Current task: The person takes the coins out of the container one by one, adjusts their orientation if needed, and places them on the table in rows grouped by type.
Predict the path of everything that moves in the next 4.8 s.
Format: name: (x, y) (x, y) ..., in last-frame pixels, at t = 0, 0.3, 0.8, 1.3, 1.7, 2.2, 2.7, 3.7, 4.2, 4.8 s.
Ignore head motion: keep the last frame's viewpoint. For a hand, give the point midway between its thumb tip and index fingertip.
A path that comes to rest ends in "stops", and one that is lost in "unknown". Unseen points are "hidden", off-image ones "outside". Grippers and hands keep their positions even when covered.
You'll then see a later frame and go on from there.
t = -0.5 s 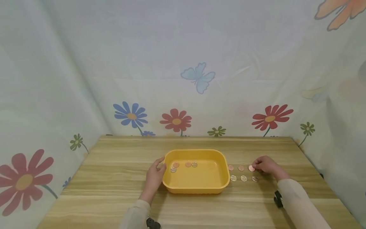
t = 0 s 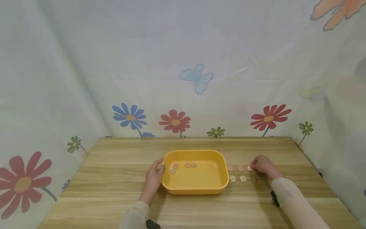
right hand: (247, 165) (247, 165) (247, 165) (247, 162) (240, 152) (222, 148) (205, 151) (182, 162) (174, 165) (171, 168)

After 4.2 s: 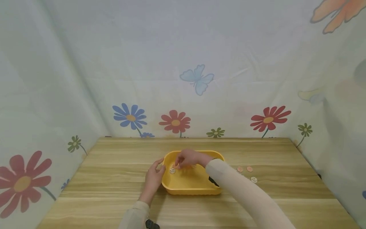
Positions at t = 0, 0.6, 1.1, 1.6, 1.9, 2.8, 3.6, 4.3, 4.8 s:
silver coin: (172, 171) (172, 171) (172, 171) (173, 171) (173, 173) (178, 166) (190, 163) (206, 166) (217, 165)
right hand: (174, 165) (171, 168) (170, 169) (170, 170) (171, 169) (176, 161) (188, 159) (204, 163) (215, 162)

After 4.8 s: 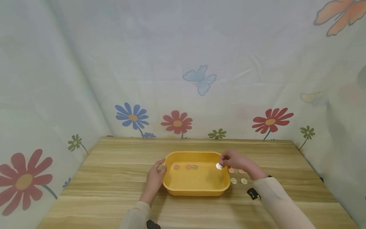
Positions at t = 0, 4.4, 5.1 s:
silver coin: (219, 166) (268, 182) (268, 182)
right hand: (217, 163) (264, 171) (244, 158)

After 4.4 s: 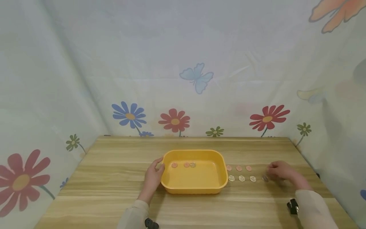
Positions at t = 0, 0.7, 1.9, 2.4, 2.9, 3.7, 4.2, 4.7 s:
right hand: (261, 168) (241, 155) (205, 151) (190, 151) (179, 156) (174, 164) (171, 166) (170, 167)

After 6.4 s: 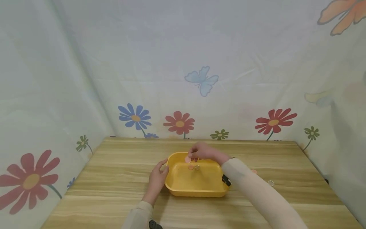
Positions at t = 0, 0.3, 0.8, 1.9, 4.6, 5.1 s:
copper coin: (188, 159) (190, 156) (198, 155) (236, 162) (266, 172) (266, 172)
right hand: (187, 157) (189, 153) (196, 152) (233, 159) (262, 170) (262, 170)

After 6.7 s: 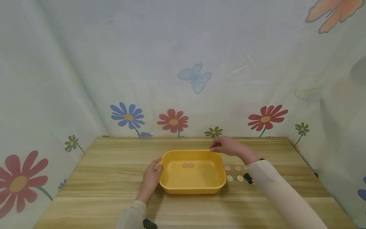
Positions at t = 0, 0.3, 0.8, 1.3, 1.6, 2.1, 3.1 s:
silver coin: (191, 165) (191, 165) (191, 165) (191, 165) (191, 165) (189, 167) (185, 171)
right hand: (207, 149) (196, 149) (190, 152) (189, 158) (193, 163) (185, 167) (183, 168)

